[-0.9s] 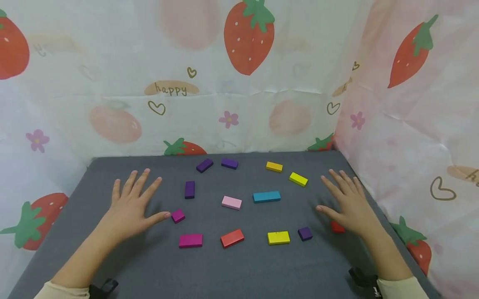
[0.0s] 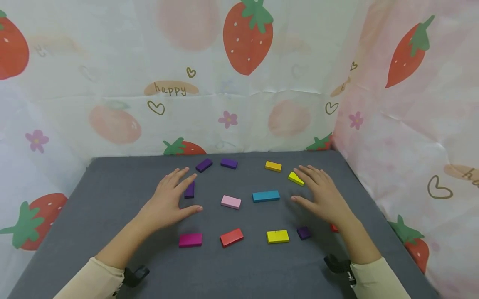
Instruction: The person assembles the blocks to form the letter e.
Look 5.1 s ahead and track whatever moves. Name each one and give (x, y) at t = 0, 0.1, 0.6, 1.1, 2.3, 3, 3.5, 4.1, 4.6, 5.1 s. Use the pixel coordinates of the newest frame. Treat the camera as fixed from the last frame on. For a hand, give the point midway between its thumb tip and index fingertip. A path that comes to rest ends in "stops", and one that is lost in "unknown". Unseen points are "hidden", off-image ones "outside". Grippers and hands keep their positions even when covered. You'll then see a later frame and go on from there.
left hand: (199, 189) (202, 188) (217, 186) (226, 187) (233, 195) (233, 198) (235, 194) stops
right hand: (287, 183) (283, 182) (268, 179) (259, 181) (254, 191) (254, 194) (254, 193) (254, 193) (254, 193) (250, 191)

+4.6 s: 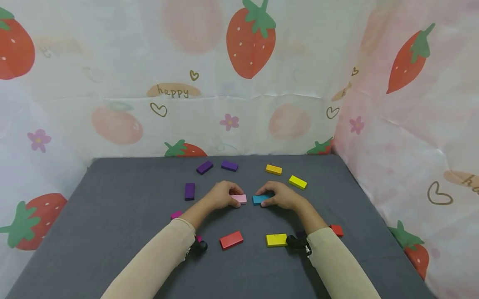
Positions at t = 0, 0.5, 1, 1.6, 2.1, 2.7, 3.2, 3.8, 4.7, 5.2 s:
right hand: (254, 195) (251, 194) (248, 195) (248, 195) (248, 194) (256, 188) (272, 177) (285, 173) (289, 178) (289, 178)

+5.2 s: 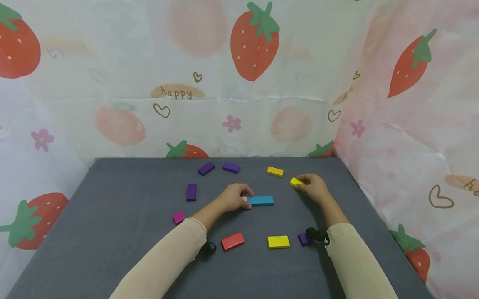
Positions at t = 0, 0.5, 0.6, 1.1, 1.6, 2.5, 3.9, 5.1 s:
narrow lemon-yellow block: (297, 183) (297, 181) (296, 181) (288, 179) (278, 180) (266, 185) (266, 186) (268, 189)
right hand: (290, 180) (289, 179) (288, 178) (281, 176) (272, 177) (261, 182) stops

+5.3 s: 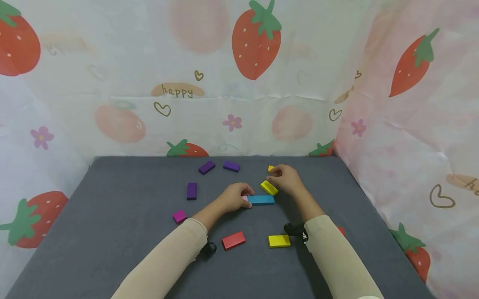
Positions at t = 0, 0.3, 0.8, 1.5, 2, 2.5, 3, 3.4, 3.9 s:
golden-yellow block: (272, 169) (272, 169) (272, 169) (273, 169) (273, 170) (273, 170) (272, 168) (267, 167) (259, 166)
right hand: (264, 173) (266, 166) (267, 165) (268, 167) (268, 168) (268, 168) (267, 166) (262, 164) (254, 164)

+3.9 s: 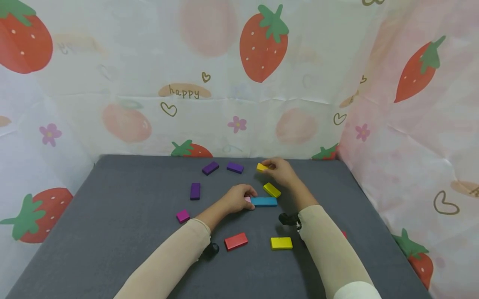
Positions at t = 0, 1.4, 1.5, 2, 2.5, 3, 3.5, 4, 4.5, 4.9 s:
golden-yellow block: (263, 168) (254, 179) stops
right hand: (258, 166) (249, 177) (249, 177) (249, 178) (250, 178) (249, 178) (251, 176) (259, 178) (264, 187) (263, 191)

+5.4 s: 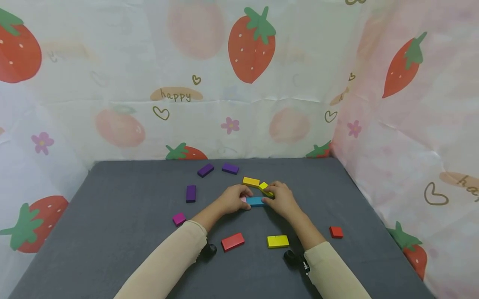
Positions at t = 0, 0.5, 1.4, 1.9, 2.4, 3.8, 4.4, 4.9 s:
purple rectangular block: (231, 169) (231, 169) (231, 169) (231, 168) (231, 168) (230, 170) (227, 175) (228, 179)
left hand: (249, 198) (249, 198) (251, 197) (240, 174) (229, 164) (226, 166) (225, 172) (226, 177)

